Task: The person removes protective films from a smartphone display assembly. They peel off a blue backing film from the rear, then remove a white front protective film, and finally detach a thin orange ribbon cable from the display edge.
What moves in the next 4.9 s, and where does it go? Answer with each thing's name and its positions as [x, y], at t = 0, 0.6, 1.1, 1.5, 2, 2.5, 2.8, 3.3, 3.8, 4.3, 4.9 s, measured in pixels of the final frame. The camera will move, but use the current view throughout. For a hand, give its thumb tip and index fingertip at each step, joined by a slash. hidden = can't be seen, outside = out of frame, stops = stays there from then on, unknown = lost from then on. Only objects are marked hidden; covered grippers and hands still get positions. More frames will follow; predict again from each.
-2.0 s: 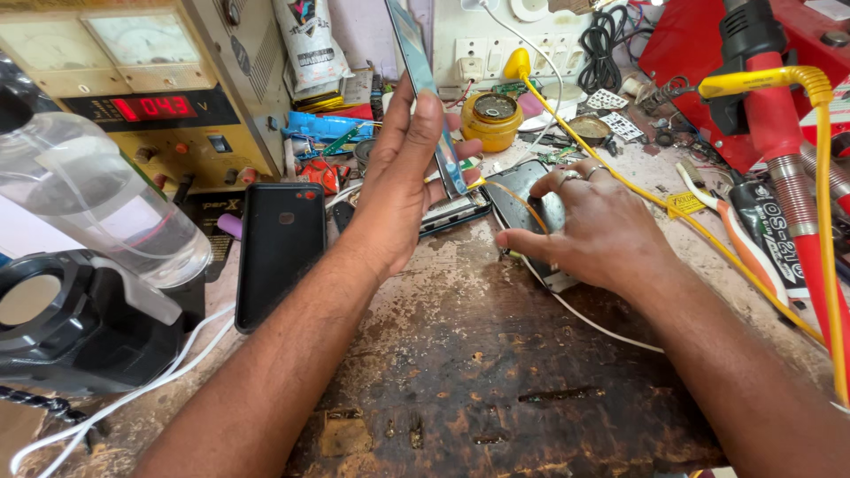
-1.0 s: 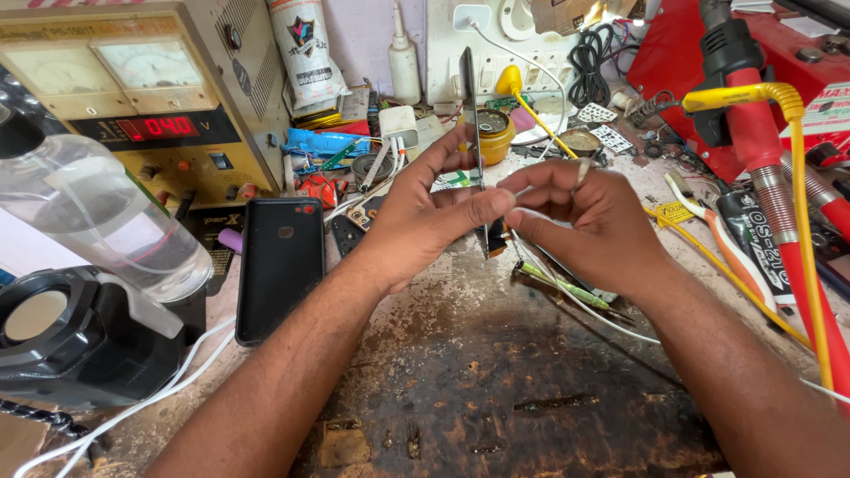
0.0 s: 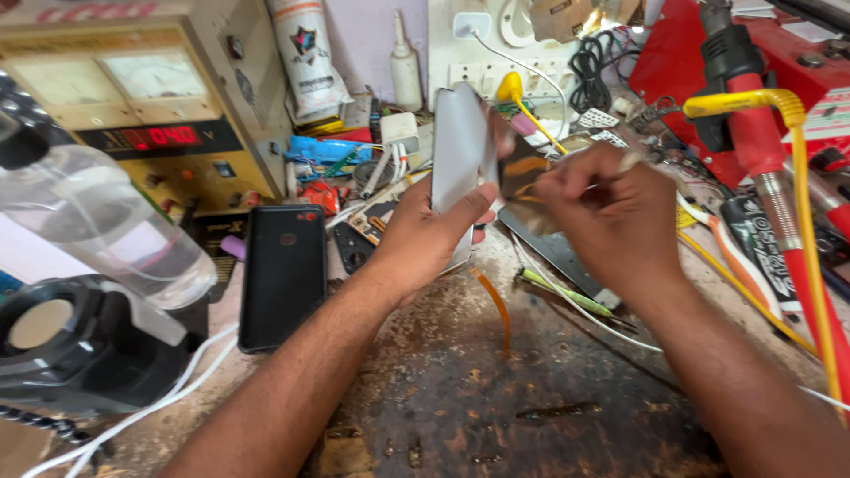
phone display assembly with blue backing film and orange ribbon cable: [461, 173] [454, 169] [445, 153] [432, 150] [428, 149] [423, 142] [420, 140] [401, 152] [477, 218] [492, 221] [492, 220]
left hand: [488, 191]/[488, 190] [410, 142]/[488, 163] [400, 141]/[478, 148] [350, 129]/[461, 125] [345, 120]/[464, 122] [341, 113]/[463, 106] [339, 110]/[458, 104] [344, 113]/[425, 129] [448, 147]/[506, 178] [471, 149]/[527, 233] [473, 150]/[536, 215]
right hand: [543, 186]/[570, 197] [561, 172]/[578, 162] [475, 267]/[484, 219] [461, 275]/[482, 187] [464, 284]/[485, 199] [495, 237]/[506, 198] [502, 234]/[496, 214] [530, 219]/[535, 213] [529, 220]/[508, 214] [537, 226]/[514, 223] [534, 227]/[511, 224]

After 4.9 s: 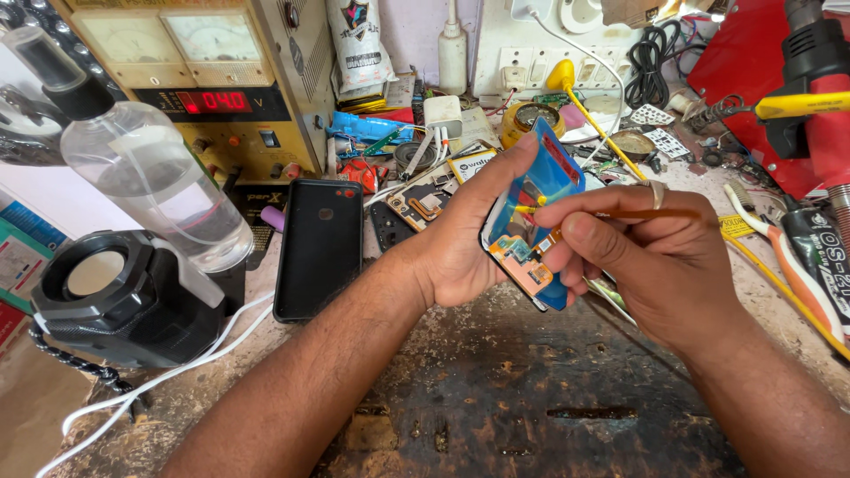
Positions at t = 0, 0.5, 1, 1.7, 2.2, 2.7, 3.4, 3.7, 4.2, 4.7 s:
phone display assembly with blue backing film and orange ribbon cable: [534, 212] [510, 172] [527, 159] [506, 140] [505, 158] [503, 160] [498, 158] [485, 139] [562, 143] [555, 162]
left hand: [522, 138]/[580, 210] [477, 109]/[546, 144] [467, 115]/[569, 144] [429, 102]/[545, 113] [452, 153]/[520, 138] [424, 143]/[532, 136] [444, 115]/[527, 110] [446, 95]/[504, 76] [499, 131]/[512, 132] [511, 172]/[512, 115]
right hand: [578, 223]/[552, 218] [537, 291]/[530, 268] [565, 202]/[588, 163] [552, 228]/[575, 201] [590, 211]/[570, 175] [613, 223]/[573, 183] [538, 253]/[530, 237] [544, 229]/[570, 185] [655, 142]/[647, 126] [686, 145]/[669, 127]

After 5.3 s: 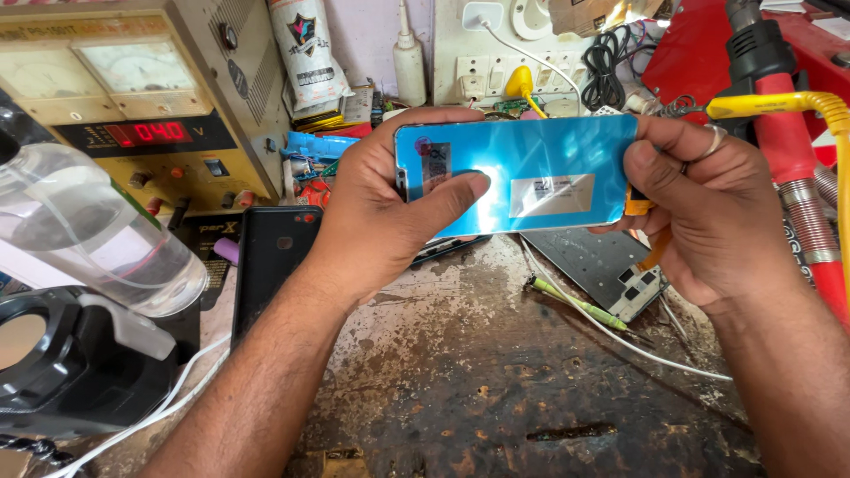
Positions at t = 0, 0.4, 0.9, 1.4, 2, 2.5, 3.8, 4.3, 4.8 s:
phone display assembly with blue backing film and orange ribbon cable: [515, 175] [517, 175] [516, 175] [517, 174] [515, 174] [511, 271] [464, 204] [494, 209] [502, 205]
left hand: [482, 187]/[479, 126] [483, 187]/[480, 130] [480, 185]/[479, 128] [480, 187]/[477, 130] [479, 187]/[476, 132] [520, 223]/[545, 254] [423, 139]/[498, 158] [442, 146]/[533, 176] [436, 142]/[525, 167]
right hand: [642, 155]/[624, 133] [644, 152]/[626, 131] [643, 154]/[624, 132] [644, 152]/[627, 132] [638, 152]/[617, 133] [578, 200]/[565, 173] [590, 234]/[630, 203] [555, 246]/[542, 224] [552, 228]/[546, 223]

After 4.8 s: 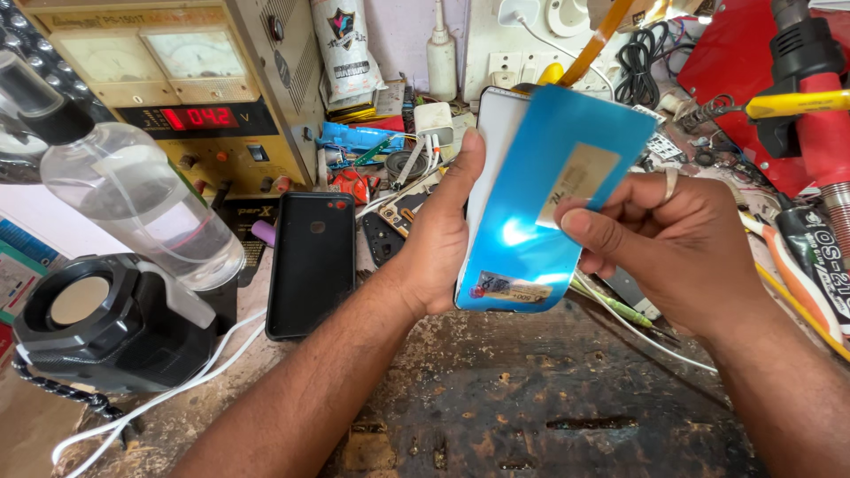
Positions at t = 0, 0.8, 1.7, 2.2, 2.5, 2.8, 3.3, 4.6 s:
phone display assembly with blue backing film and orange ribbon cable: [529, 199] [485, 171] [484, 171] [486, 176] [490, 180] [503, 188] [545, 236] [516, 242]
left hand: [466, 134]/[553, 163] [403, 112]/[515, 124] [496, 170]/[519, 130] [498, 173]/[523, 138] [504, 173]/[532, 142] [511, 192]/[535, 159] [555, 249]/[557, 191] [568, 256]/[527, 213]
right hand: [578, 225]/[572, 219] [538, 259]/[533, 266] [539, 257]/[538, 269] [538, 260]/[538, 264] [537, 266]/[544, 272] [544, 238]/[569, 218] [630, 161]/[610, 170] [621, 159]/[584, 180]

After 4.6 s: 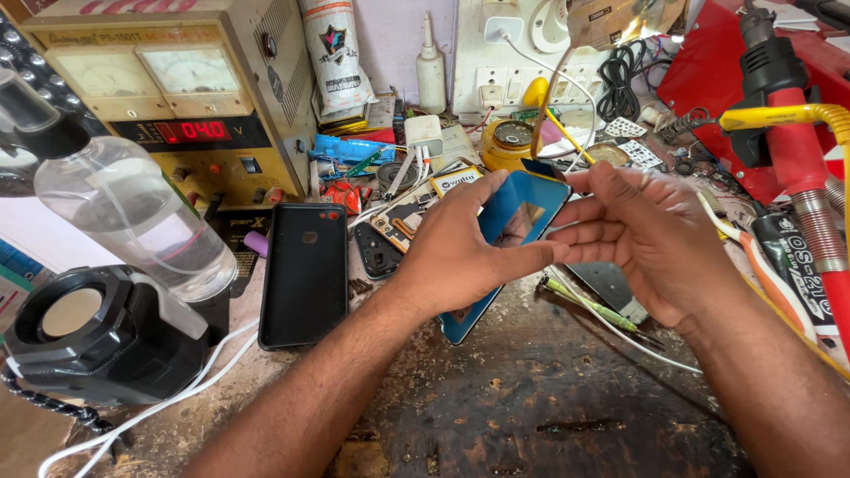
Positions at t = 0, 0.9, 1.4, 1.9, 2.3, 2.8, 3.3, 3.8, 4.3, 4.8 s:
phone display assembly with blue backing film and orange ribbon cable: [505, 250] [481, 141] [473, 154] [487, 165] [511, 176] [528, 175] [549, 202] [548, 202] [540, 199] [540, 199]
left hand: [555, 263]/[515, 221] [482, 145]/[386, 128] [497, 168]/[411, 93] [511, 183]/[461, 106] [543, 209]/[486, 109] [532, 200]/[539, 175] [526, 244]/[566, 135] [531, 257]/[554, 138] [523, 250]/[556, 144] [521, 251]/[555, 149]
right hand: [604, 168]/[569, 188] [548, 224]/[546, 206] [601, 180]/[593, 158] [546, 265]/[523, 209] [536, 270]/[525, 189] [550, 233]/[558, 169] [589, 197]/[596, 165] [591, 195]/[590, 167] [594, 199]/[611, 162] [593, 200]/[613, 159]

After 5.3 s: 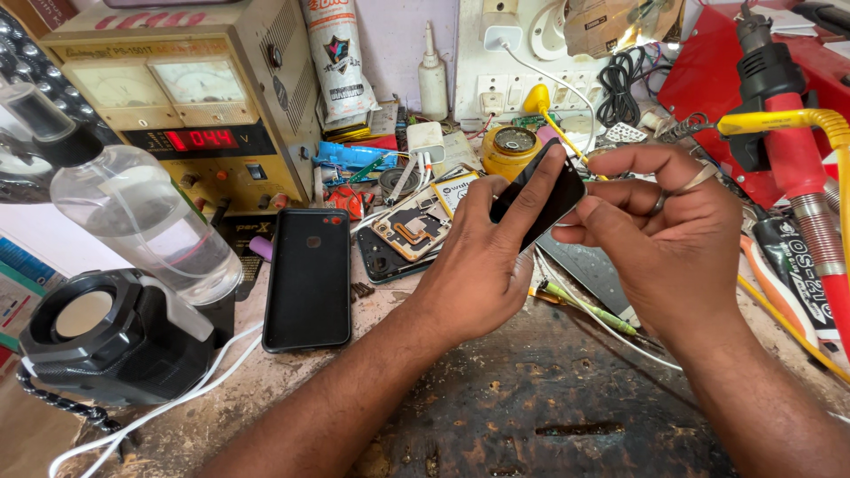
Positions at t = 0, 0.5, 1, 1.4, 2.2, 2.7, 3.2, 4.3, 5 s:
phone display assembly with blue backing film and orange ribbon cable: [538, 202] [538, 210] [542, 234] [489, 194] [530, 222] [534, 225] [545, 225] [555, 220] [559, 221]
left hand: [525, 254]/[551, 152] [563, 262]/[557, 148] [562, 278]/[570, 182] [483, 229]/[510, 171] [530, 257]/[567, 213] [540, 266]/[561, 222] [537, 253]/[560, 189] [517, 257]/[570, 169] [521, 266]/[572, 178]
right hand: [589, 204]/[597, 167] [583, 203]/[589, 155] [566, 205]/[587, 177] [527, 285]/[544, 261] [528, 240]/[589, 142] [529, 238]/[568, 184] [598, 197]/[592, 154] [607, 189]/[614, 161] [609, 189]/[610, 164]

